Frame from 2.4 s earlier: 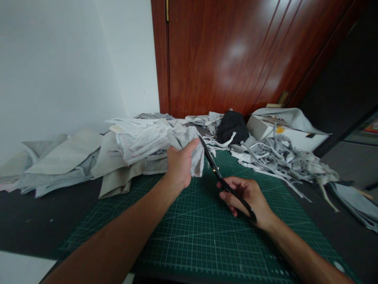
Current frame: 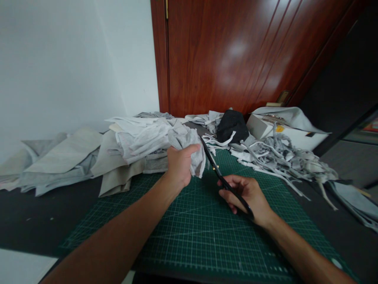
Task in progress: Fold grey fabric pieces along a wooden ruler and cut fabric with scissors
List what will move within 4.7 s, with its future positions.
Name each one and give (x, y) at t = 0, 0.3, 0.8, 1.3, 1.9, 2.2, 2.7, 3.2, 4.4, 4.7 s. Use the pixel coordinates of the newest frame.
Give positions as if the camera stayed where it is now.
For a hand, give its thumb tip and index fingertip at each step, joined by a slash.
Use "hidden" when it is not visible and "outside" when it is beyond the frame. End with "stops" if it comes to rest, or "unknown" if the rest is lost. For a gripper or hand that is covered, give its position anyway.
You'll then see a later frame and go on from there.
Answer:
left hand: (203, 145)/(194, 138) (200, 137)/(192, 131) (199, 144)/(199, 137) (200, 141)/(193, 133) (196, 137)/(189, 135) (195, 140)/(189, 138) (197, 133)/(189, 135) (197, 134)/(188, 135) (197, 141)/(192, 137) (202, 143)/(197, 139)

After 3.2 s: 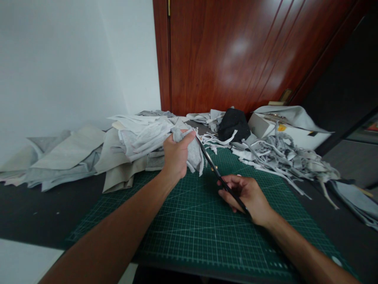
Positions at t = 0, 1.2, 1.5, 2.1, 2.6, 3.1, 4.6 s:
left hand: (199, 132)/(190, 133) (199, 138)/(193, 135) (204, 140)/(198, 136) (207, 142)/(200, 136) (206, 140)/(201, 136) (205, 140)/(200, 137) (206, 144)/(202, 141)

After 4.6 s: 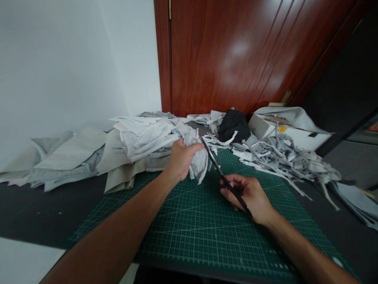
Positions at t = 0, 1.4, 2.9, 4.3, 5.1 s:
black tailor scissors: (223, 177) (230, 148) (244, 147) (235, 152) (234, 154)
small grey fabric piece: (196, 155) (214, 161) (230, 174) (213, 154) (209, 154)
left hand: (207, 145)/(202, 142) (220, 153)/(214, 145) (240, 196)/(245, 173) (225, 163)/(221, 145) (220, 156)/(212, 141)
right hand: (218, 193)/(220, 188) (225, 167)/(229, 161) (238, 152)/(243, 160) (228, 169)/(230, 163) (226, 172)/(233, 170)

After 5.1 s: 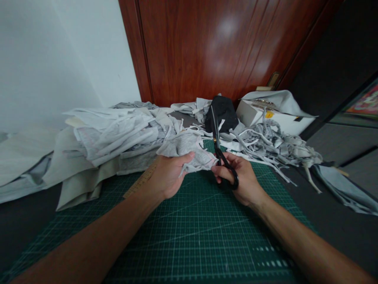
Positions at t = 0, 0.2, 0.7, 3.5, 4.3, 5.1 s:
black tailor scissors: (218, 149) (216, 150) (212, 153) (205, 170) stops
small grey fabric piece: (189, 151) (188, 150) (186, 148) hidden (155, 128) (157, 129)
left hand: (201, 153)/(193, 135) (200, 151)/(191, 132) (195, 145)/(184, 129) unknown
right hand: (209, 171)/(217, 167) (207, 172)/(214, 167) (203, 178)/(207, 166) (202, 193)/(204, 186) stops

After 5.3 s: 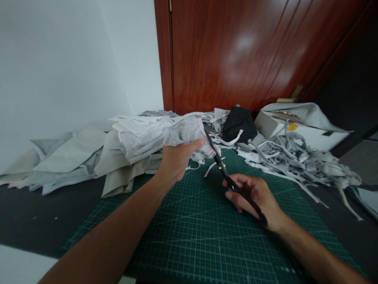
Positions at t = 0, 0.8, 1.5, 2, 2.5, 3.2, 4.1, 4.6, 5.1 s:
small grey fabric piece: (188, 135) (188, 135) (190, 138) (192, 138) (195, 141) (199, 142) (194, 148) (195, 150) (196, 153)
left hand: (208, 140)/(194, 120) (209, 140)/(194, 120) (211, 143)/(198, 126) (214, 146)/(200, 124) (215, 147)/(202, 124) (204, 136)/(204, 135) (198, 128)/(194, 129) (198, 130)/(196, 136) (200, 132)/(198, 139)
right hand: (221, 196)/(223, 189) (219, 199)/(222, 189) (219, 195)/(221, 189) (217, 194)/(221, 188) (217, 193)/(221, 188) (218, 192)/(222, 186) (214, 200)/(218, 192) (214, 204)/(218, 193) (213, 203)/(218, 193)

